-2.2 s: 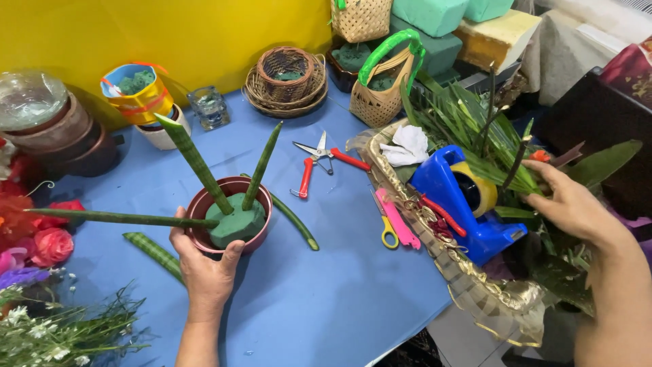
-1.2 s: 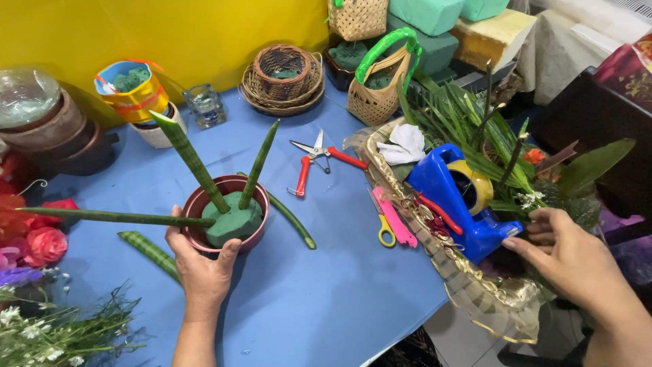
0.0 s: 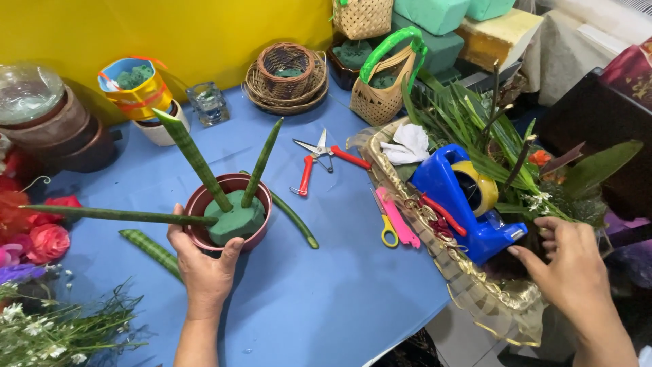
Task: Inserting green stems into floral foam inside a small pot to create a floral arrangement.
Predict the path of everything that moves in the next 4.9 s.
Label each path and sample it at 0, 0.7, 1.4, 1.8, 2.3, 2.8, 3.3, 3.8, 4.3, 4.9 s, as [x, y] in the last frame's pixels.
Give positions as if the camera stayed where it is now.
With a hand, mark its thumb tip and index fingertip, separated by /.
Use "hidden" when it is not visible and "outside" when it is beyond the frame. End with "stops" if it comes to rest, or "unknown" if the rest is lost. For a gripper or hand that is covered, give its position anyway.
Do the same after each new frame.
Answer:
green fan palm leaf: [494, 141] [494, 141] [494, 141] [494, 141] [494, 141] [541, 137] [520, 135] [519, 126] [535, 124] [534, 125]
right hand: [511, 252]/[538, 223] [471, 236]/[515, 219] [480, 234]/[509, 221] [559, 233]/[557, 220] [516, 205]/[526, 165] [544, 168]/[554, 154] [509, 191]/[530, 144] [533, 169]/[541, 139] [553, 160]/[557, 138] [544, 157]/[555, 133]

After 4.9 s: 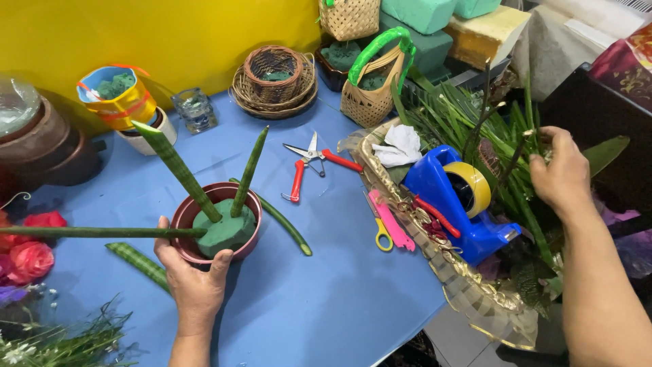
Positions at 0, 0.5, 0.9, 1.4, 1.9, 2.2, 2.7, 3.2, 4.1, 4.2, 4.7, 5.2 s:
green fan palm leaf: [525, 124] [547, 118] [565, 119] [519, 121] [519, 127] [517, 127] [496, 132] [468, 122] stops
right hand: [535, 155]/[546, 131] [582, 122]/[587, 127] [619, 112]/[614, 118] [531, 129]/[536, 114] [525, 146]/[543, 120] [519, 152]/[539, 123] [496, 166]/[504, 137] [506, 106]/[505, 109] [485, 124]/[481, 119] [487, 124]/[481, 119] [491, 114]/[489, 108] [535, 153]/[537, 162]

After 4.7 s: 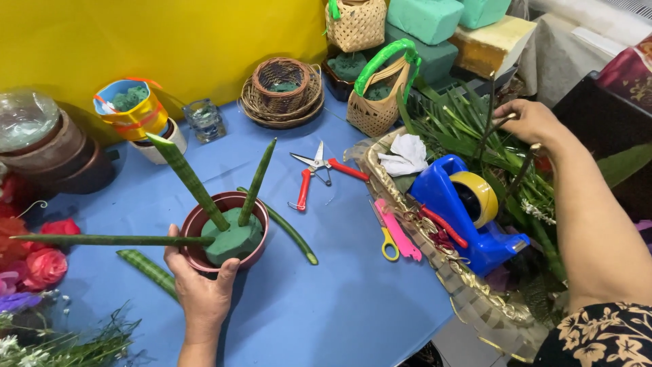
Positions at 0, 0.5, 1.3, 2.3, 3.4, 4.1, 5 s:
long broad green leaf: hidden [573, 188] [516, 115] [529, 114] [512, 117] [520, 122] [556, 109]
right hand: [499, 123]/[497, 116] [545, 161]/[547, 170] [539, 160]/[535, 161] [547, 182]/[541, 158] [556, 157]/[541, 168] [563, 157]/[560, 149] [568, 134]/[553, 140]

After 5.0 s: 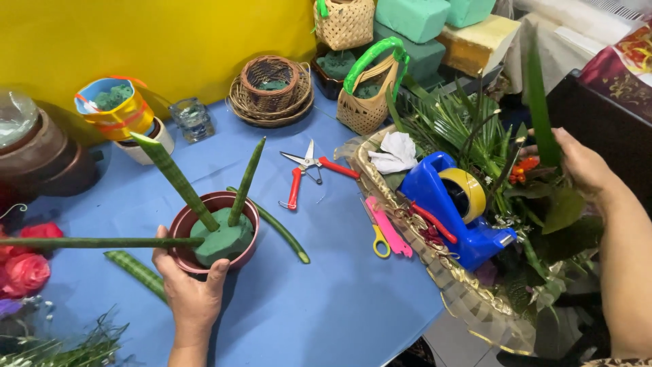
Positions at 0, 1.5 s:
right hand: [552, 132]/[538, 138] [528, 194]/[522, 172]

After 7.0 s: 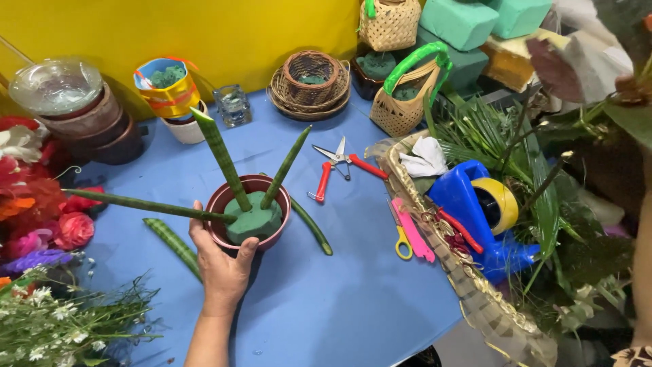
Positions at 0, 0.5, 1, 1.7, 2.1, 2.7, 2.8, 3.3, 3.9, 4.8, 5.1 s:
orange-flowered plant with broad dark leaves: hidden hidden [611, 136] [414, 215] [386, 192] [380, 187] [380, 186] [374, 189] [384, 191] [334, 235] [317, 245]
left hand: [259, 237]/[194, 203] [258, 236]/[193, 203] [257, 236]/[192, 203] [257, 237]/[192, 204] [257, 236]/[193, 204] [258, 238]/[193, 204] [257, 238]/[192, 204] [254, 243]/[166, 217] [246, 240]/[147, 228] [342, 285]/[332, 239] [337, 280]/[328, 239]

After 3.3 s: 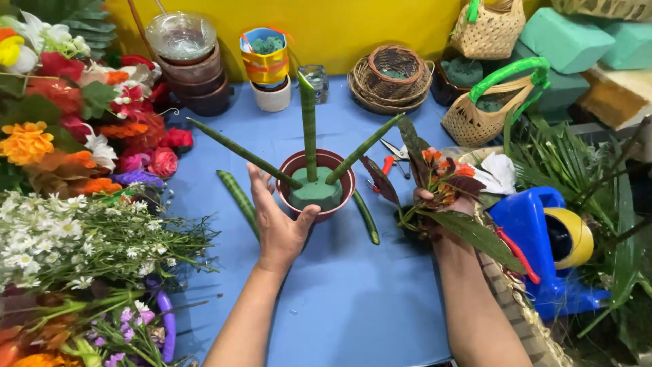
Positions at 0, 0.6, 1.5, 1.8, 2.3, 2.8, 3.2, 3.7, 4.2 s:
maroon pot with floral foam and green stems: [315, 185] [315, 185] [315, 185] [315, 185] [315, 185] [305, 187] [285, 192] stops
orange-flowered plant with broad dark leaves: [438, 191] [452, 193] [401, 219] [382, 225] [395, 230] [408, 245] [401, 232] [410, 239] [415, 257]
left hand: [321, 209]/[250, 167] [317, 204]/[239, 171] [392, 270]/[393, 225] [387, 264]/[386, 225] [373, 257]/[381, 246] [377, 260]/[379, 252] [368, 250]/[371, 241] [374, 253]/[377, 244] [382, 265]/[387, 262]
right hand: [472, 170]/[432, 148] [482, 170]/[446, 153] [437, 209]/[408, 181] [408, 214]/[385, 183] [472, 175]/[426, 156] [376, 193]/[366, 168] [385, 182]/[382, 158] [410, 209]/[403, 197] [411, 229]/[413, 204]

